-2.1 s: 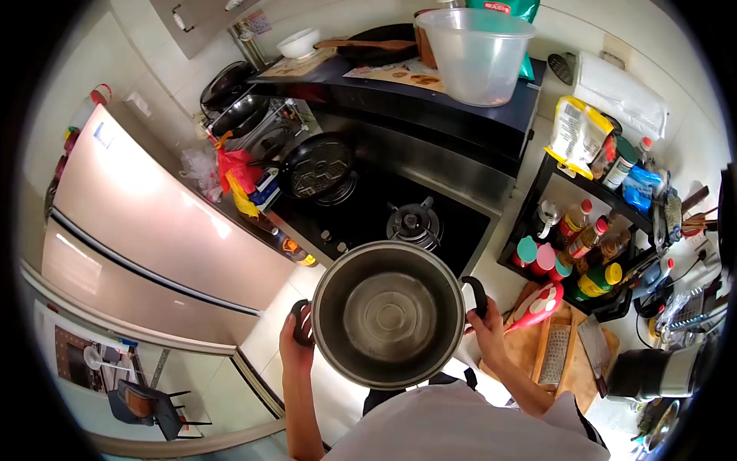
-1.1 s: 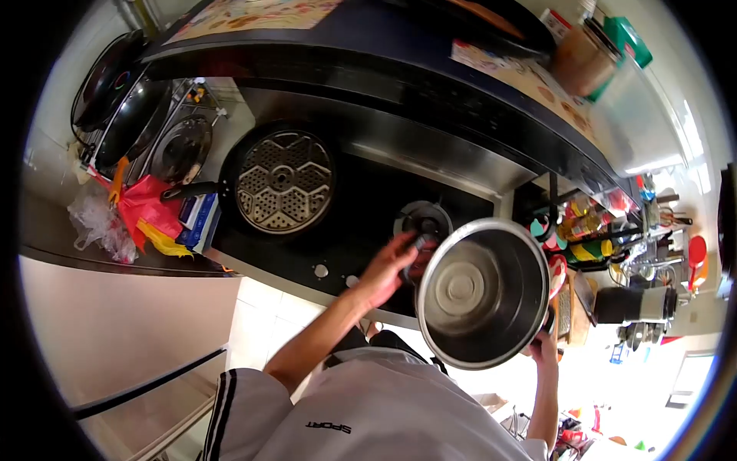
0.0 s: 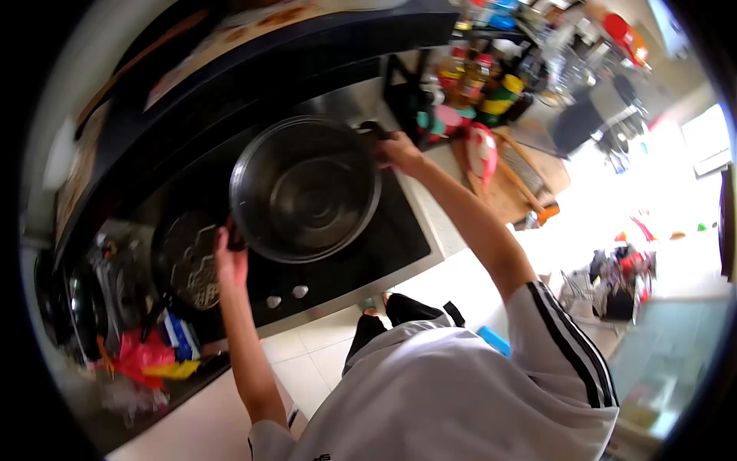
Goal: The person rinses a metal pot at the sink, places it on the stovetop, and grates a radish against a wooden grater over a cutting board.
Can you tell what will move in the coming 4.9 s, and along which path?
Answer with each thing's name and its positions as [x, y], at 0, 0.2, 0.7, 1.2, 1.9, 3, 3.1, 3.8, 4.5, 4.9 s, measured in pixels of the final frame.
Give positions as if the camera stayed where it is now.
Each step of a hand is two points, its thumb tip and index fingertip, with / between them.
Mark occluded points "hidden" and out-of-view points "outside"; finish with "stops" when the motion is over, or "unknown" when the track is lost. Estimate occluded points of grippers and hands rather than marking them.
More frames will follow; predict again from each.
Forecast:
wooden grater: [518, 173] [518, 173] [514, 166] [512, 175] [512, 175] [542, 167] stops
red radish: [481, 153] [481, 153] [481, 153] [481, 153] [479, 147] [571, 148] [572, 150] [546, 150] [561, 152] [542, 143]
left hand: [220, 228]/[228, 218] [223, 256]/[232, 242] [457, 248]/[457, 244] [533, 219]/[531, 222] [530, 214]/[533, 219] [547, 184]/[567, 183] [554, 177]/[573, 179] [549, 179]/[557, 177] [551, 172]/[560, 173] [548, 174]/[563, 165]
right hand: [376, 145]/[370, 140] [412, 156]/[403, 153] [536, 174]/[538, 159] [559, 161]/[556, 148] [471, 151]/[493, 129] [585, 160]/[565, 132] [586, 162]/[569, 133] [559, 160]/[541, 141] [574, 157]/[557, 143] [555, 153]/[536, 137]

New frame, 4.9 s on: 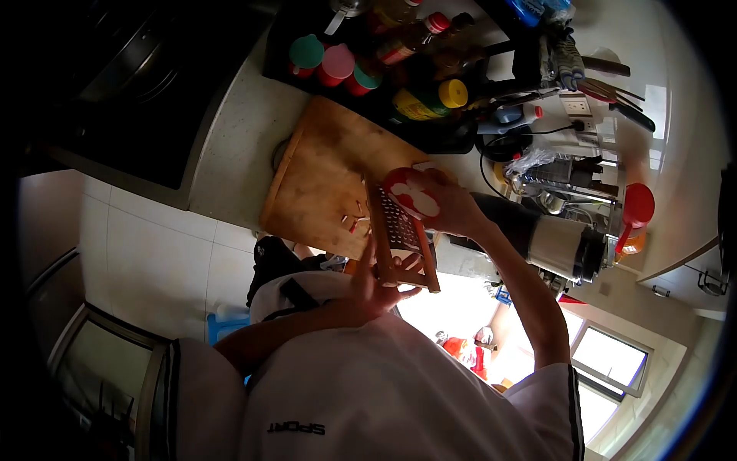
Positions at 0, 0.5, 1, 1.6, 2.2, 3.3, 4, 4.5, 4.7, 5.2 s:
wooden grater: [398, 225] [403, 225] [395, 216] [395, 209] [393, 210] [393, 213] [389, 217] [385, 216] stops
red radish: [415, 195] [422, 202] [408, 180] [426, 207] [413, 208] [394, 170] [396, 182] [393, 181] [395, 203] [387, 181]
left hand: [374, 236]/[411, 246] [394, 246]/[423, 238] [416, 269]/[411, 244] [388, 240]/[400, 238] [386, 242]/[393, 250] [386, 243]/[388, 251] [381, 247]/[382, 255] [382, 251]/[383, 259] [373, 248]/[373, 257] [373, 247]/[374, 256]
right hand: [420, 222]/[415, 179] [435, 233]/[427, 180] [419, 207]/[410, 161] [437, 233]/[420, 178] [422, 234]/[409, 186] [406, 194]/[392, 150] [401, 205]/[394, 167] [394, 204]/[390, 167] [402, 228]/[391, 188] [386, 207]/[382, 167]

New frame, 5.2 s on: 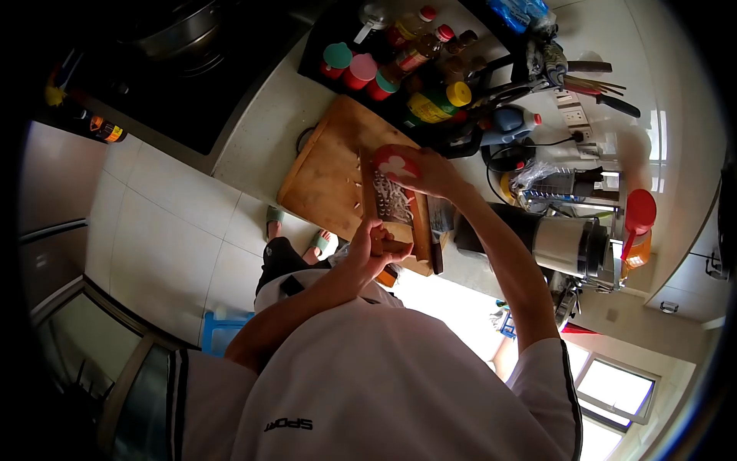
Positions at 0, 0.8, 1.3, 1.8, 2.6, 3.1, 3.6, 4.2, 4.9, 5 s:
wooden grater: [391, 203] [385, 188] [386, 189] stops
red radish: [398, 165] [417, 203] [393, 149] [393, 146] [403, 180] [408, 172] [396, 154] [417, 152] [422, 176] [425, 196]
right hand: [396, 181]/[394, 147] [424, 219]/[413, 181] [394, 163]/[389, 136] [395, 159]/[394, 133] [405, 192]/[403, 160] [412, 185]/[409, 153] [396, 168]/[395, 139] [425, 174]/[425, 139] [441, 203]/[428, 152] [447, 223]/[429, 169]

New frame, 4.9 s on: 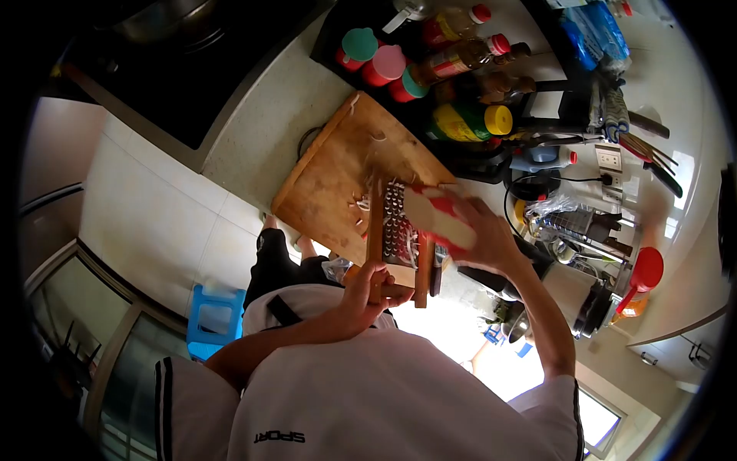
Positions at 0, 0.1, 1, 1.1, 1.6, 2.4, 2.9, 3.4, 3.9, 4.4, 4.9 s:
red radish: [439, 218] [439, 246] [424, 215] [433, 247] [434, 245] [417, 186] [423, 213] [431, 237] [431, 240] [420, 182] [430, 254]
right hand: [454, 252]/[452, 192] [456, 278]/[450, 218] [430, 244]/[435, 188] [436, 270]/[438, 209] [440, 276]/[444, 219] [415, 206]/[427, 159] [417, 234]/[426, 186] [433, 261]/[433, 212] [434, 269]/[432, 218] [420, 205]/[424, 161] [437, 286]/[434, 234]

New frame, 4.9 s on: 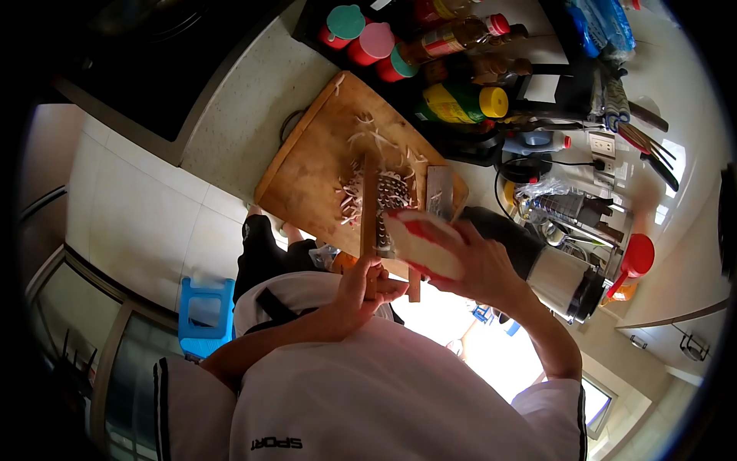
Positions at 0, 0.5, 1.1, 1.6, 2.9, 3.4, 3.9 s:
wooden grater: [391, 218] [394, 221] [396, 223] [390, 221] [393, 223] [392, 224] [404, 234]
red radish: [425, 244] [424, 166] [423, 193] [423, 224] [408, 175] [409, 183] [417, 174]
right hand: [432, 277]/[429, 223] [416, 189]/[429, 142] [417, 215]/[420, 171] [424, 252]/[421, 202] [408, 196]/[405, 154] [412, 205]/[407, 159] [420, 205]/[422, 152]

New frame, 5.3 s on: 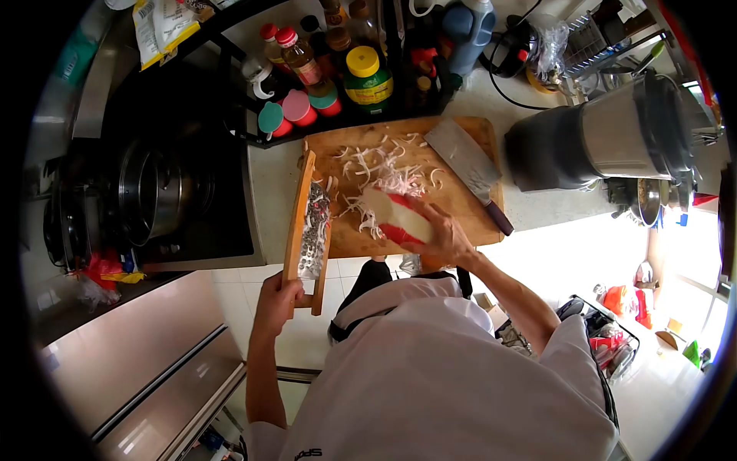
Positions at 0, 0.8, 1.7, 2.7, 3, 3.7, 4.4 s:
wooden grater: [311, 230] [297, 187] [316, 220] [354, 215] [348, 213] [330, 214] [327, 216]
red radish: [397, 217] [415, 224] [390, 228] [422, 205] [412, 209] [395, 210] [342, 197]
left hand: [297, 282]/[297, 292] [293, 224]/[293, 233] [306, 273]/[308, 280] [320, 250]/[342, 250] [316, 247]/[355, 237] [309, 238]/[358, 225] [320, 238]/[351, 233]
right hand: [409, 246]/[412, 194] [421, 254]/[431, 204] [401, 255]/[402, 209] [440, 206]/[430, 197] [413, 230]/[418, 189] [405, 194]/[425, 205] [346, 214]/[353, 167]

